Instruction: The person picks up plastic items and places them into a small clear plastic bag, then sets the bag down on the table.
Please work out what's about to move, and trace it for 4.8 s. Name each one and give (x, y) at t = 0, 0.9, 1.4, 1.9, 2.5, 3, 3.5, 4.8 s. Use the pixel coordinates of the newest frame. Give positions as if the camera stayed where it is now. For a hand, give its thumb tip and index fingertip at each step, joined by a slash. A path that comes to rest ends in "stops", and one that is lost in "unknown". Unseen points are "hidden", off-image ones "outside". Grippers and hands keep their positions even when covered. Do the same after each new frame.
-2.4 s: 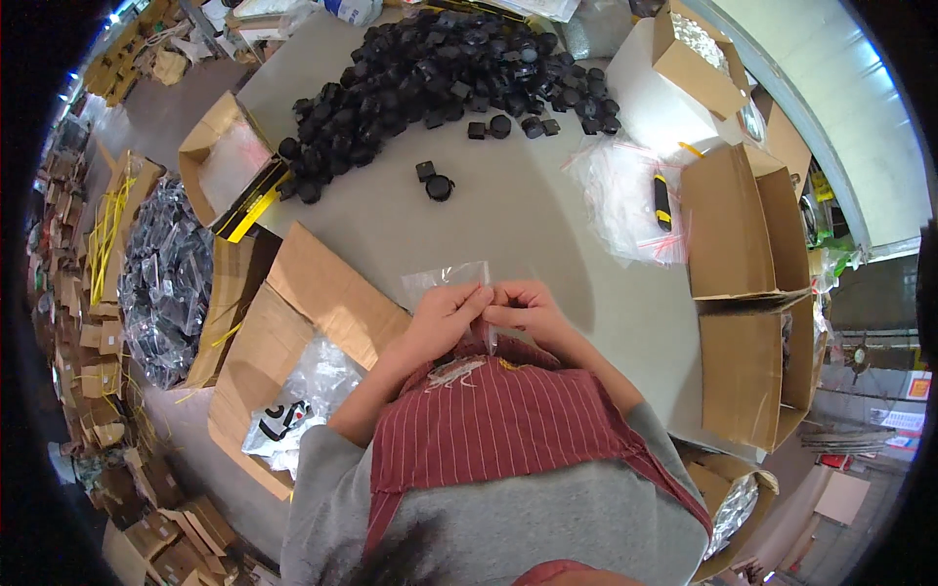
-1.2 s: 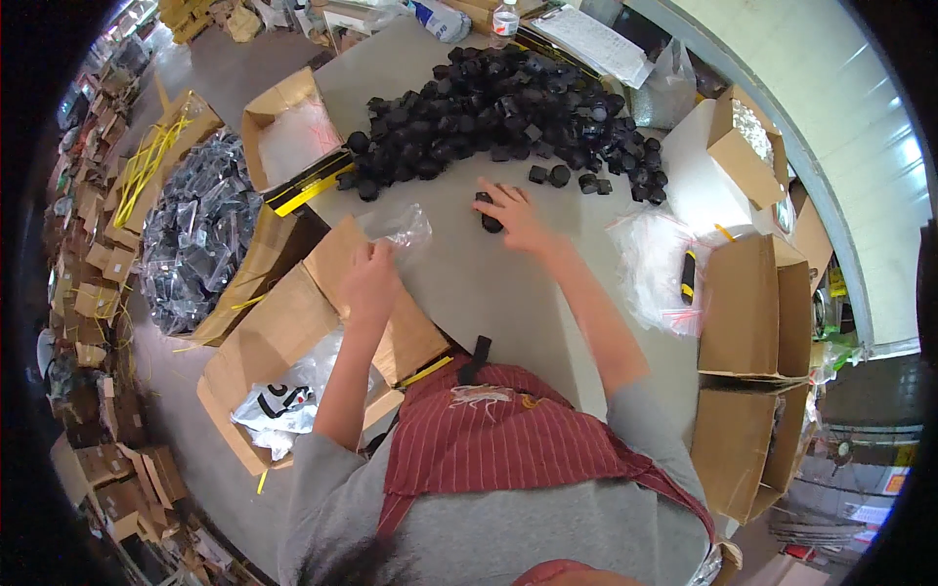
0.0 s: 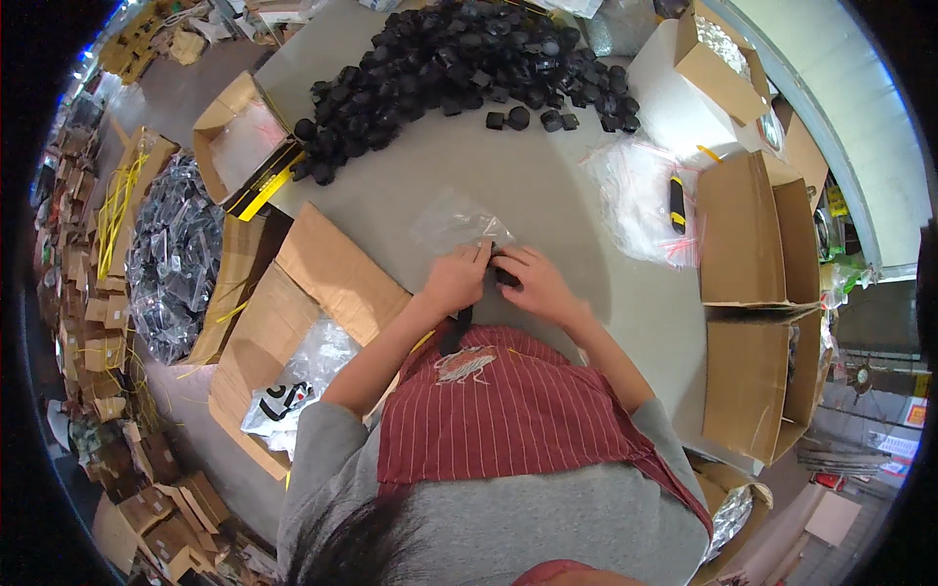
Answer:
small clear zip bag: (462, 227) (439, 219) (452, 208) (451, 216) (459, 221) (455, 220) (450, 220) (456, 241)
black plastic foot with square plug: (501, 271) (471, 237) (464, 218) (454, 220) (449, 211) (450, 210) (440, 207) (441, 218)
black plastic foot with square plug: (509, 119) (509, 119) (509, 119) (509, 119) (509, 119) (509, 119) (509, 119) (527, 242)
left hand: (478, 270)/(489, 239) (462, 266)/(466, 232) (459, 258)/(455, 223) (466, 258)/(459, 245) (470, 263)/(464, 245) (474, 264)/(473, 245) (477, 266)/(475, 244) (455, 287)/(449, 265)
right hand: (504, 287)/(497, 260) (481, 262)/(485, 242) (466, 247)/(472, 238) (477, 282)/(459, 247) (463, 277)/(459, 238) (467, 256)/(466, 215) (464, 258)/(459, 216) (535, 238)/(545, 223)

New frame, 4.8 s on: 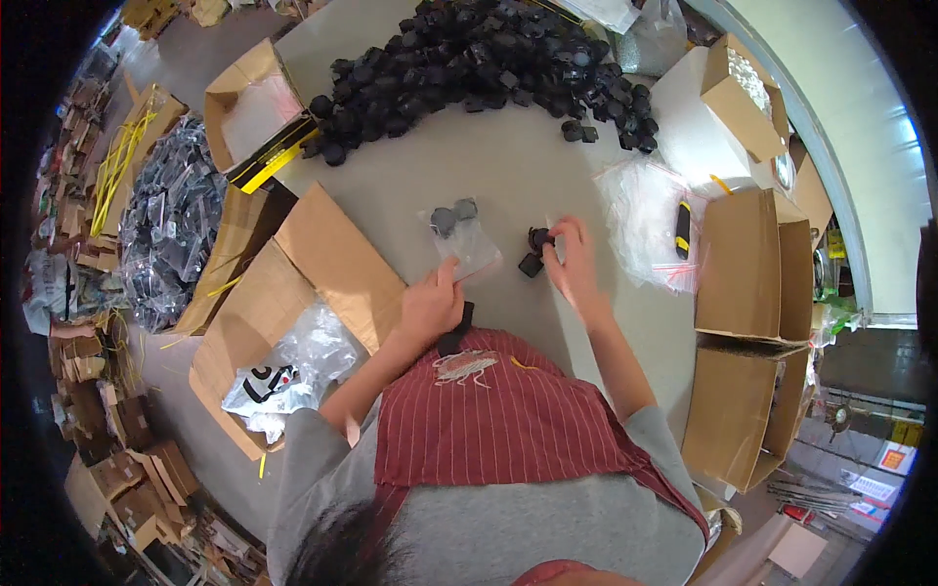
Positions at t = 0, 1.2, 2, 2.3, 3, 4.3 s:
small clear zip bag: (463, 240) (470, 239) (470, 242) (470, 238) (484, 277) (510, 287)
black plastic foot with square plug: (453, 215) (457, 221) (460, 228) (455, 222) (478, 277) (499, 284)
black plastic foot with square plug: (536, 251) (496, 280) (479, 252) (472, 243) (489, 282) (524, 297)
left hand: (457, 286)/(453, 264) (485, 287)/(476, 281) (486, 296)/(486, 279) (480, 293)/(476, 282) (474, 266)/(470, 254) (485, 260)/(485, 255)
right hand: (543, 247)/(555, 234) (505, 284)/(509, 269) (485, 279)/(484, 266) (499, 297)/(483, 277) (514, 272)/(521, 266) (556, 305)/(561, 308)

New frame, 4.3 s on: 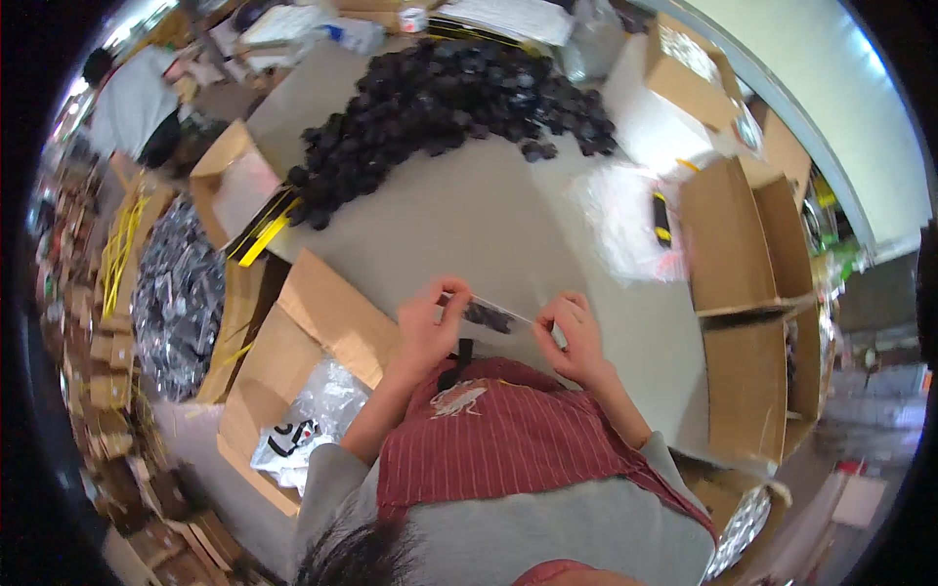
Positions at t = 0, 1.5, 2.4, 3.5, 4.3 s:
small clear zip bag: hidden hidden (546, 248) (468, 293) (449, 264)
left hand: (464, 294)/(462, 289) (473, 310)/(476, 302) (522, 300)/(512, 269) (484, 304)/(472, 310) (475, 292)/(462, 292)
right hand: (540, 323)/(544, 325) (632, 228)/(640, 227) (560, 266)/(554, 253) (472, 321)/(462, 312) (506, 277)/(504, 260)

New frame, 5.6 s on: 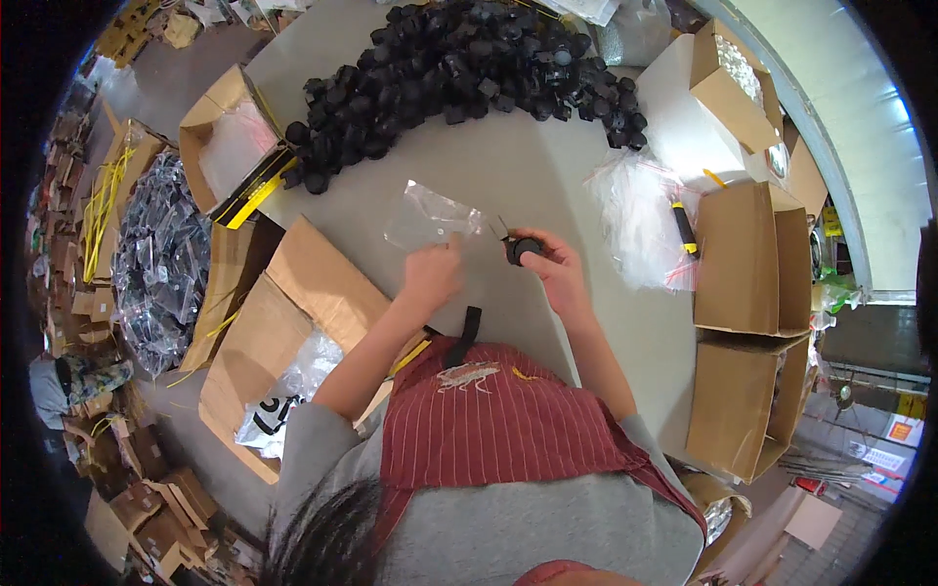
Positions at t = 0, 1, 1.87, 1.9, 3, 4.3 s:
small clear zip bag: (432, 220) (442, 240) (426, 242) (425, 242) (430, 249) (429, 214)
black plastic foot with square plug: (523, 251) (492, 291) (452, 252) (452, 251) (432, 262) (410, 194)
left hand: (452, 259)/(455, 238) (472, 274)/(473, 251) (460, 284)/(462, 245) (462, 282)/(463, 244) (458, 307)/(468, 292) (436, 263)/(428, 255)
right hand: (525, 261)/(521, 234) (495, 298)/(492, 268) (483, 267)/(476, 253) (480, 267)/(473, 253) (440, 278)/(448, 267) (463, 154)/(460, 131)

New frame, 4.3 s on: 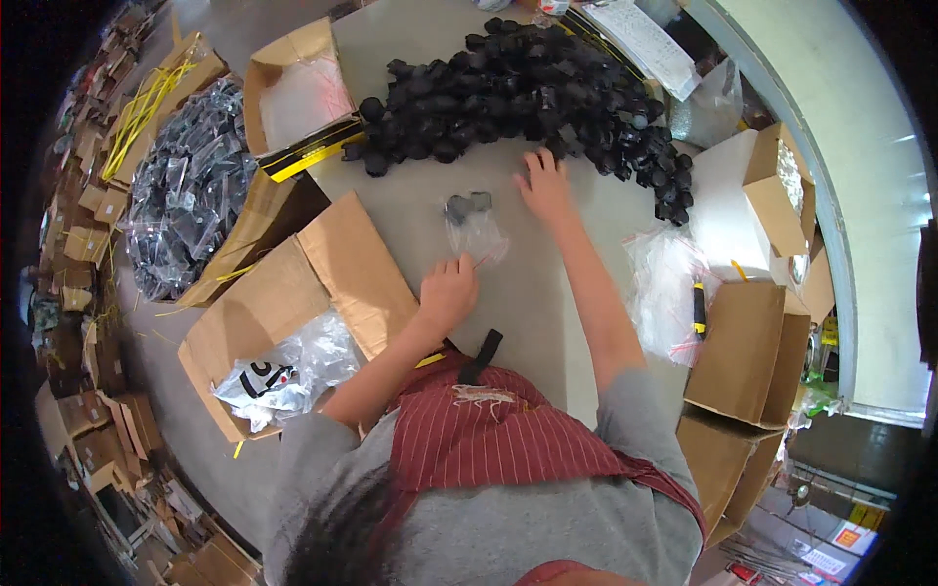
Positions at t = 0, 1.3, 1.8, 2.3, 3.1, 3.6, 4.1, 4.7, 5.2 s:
small clear zip bag: (475, 229) (477, 262) (478, 260) (480, 266) (483, 273) (494, 293) (509, 353) (518, 351) (528, 365)
black plastic foot with square plug: (467, 205) (466, 245) (465, 244) (471, 254) (470, 254) (489, 299) (498, 354) (508, 353) (514, 352)
black plastic foot with square plug: hidden (498, 294) (497, 279) (493, 275) (488, 276) (499, 291) (516, 364) (526, 363) (528, 365)
left hand: (468, 277)/(463, 267) (486, 308)/(480, 301) (480, 308)/(473, 301) (490, 318)/(490, 302) (483, 322)/(479, 317) (479, 308)/(475, 306) (509, 334)/(503, 322) (517, 330)/(516, 321) (525, 350)/(529, 345)
right hand: (520, 180)/(525, 157) (505, 321)/(502, 298) (495, 302)/(502, 289) (491, 294)/(498, 297) (497, 334)/(485, 312) (526, 322)/(516, 309) (537, 350)/(550, 344) (539, 357)/(544, 351) (535, 363)/(543, 347)

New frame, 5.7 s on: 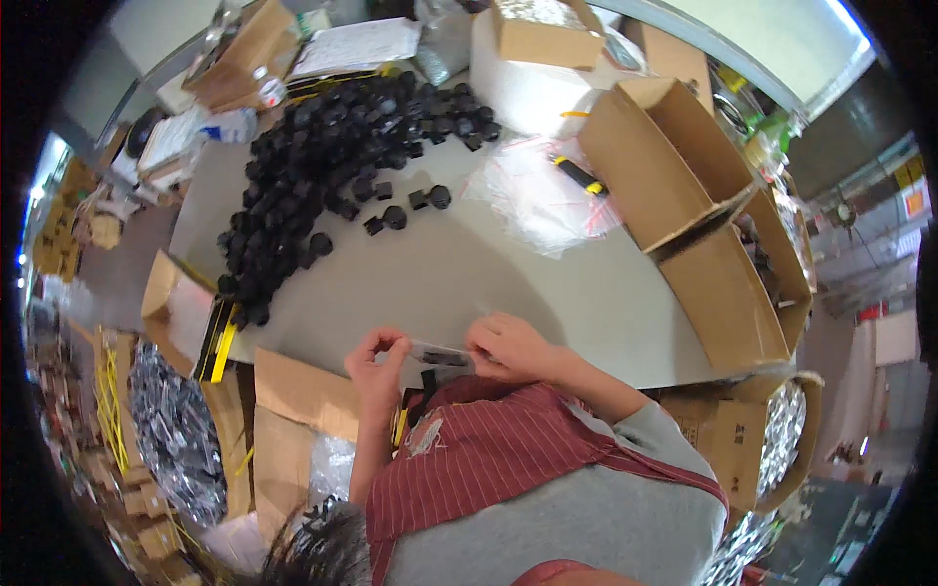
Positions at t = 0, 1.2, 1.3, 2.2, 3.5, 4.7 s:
small clear zip bag: hidden hidden hidden (426, 295) (388, 341) (411, 341)
left hand: (404, 342)/(402, 340) (422, 343)/(417, 333) (415, 346)/(409, 336) (419, 292)/(423, 273) (344, 355)/(324, 348) (400, 353)/(393, 360)
right hand: (475, 354)/(475, 344) (537, 205)/(569, 180) (524, 197)/(558, 175) (467, 286)/(459, 266) (420, 323)/(435, 323) (424, 308)/(445, 308)

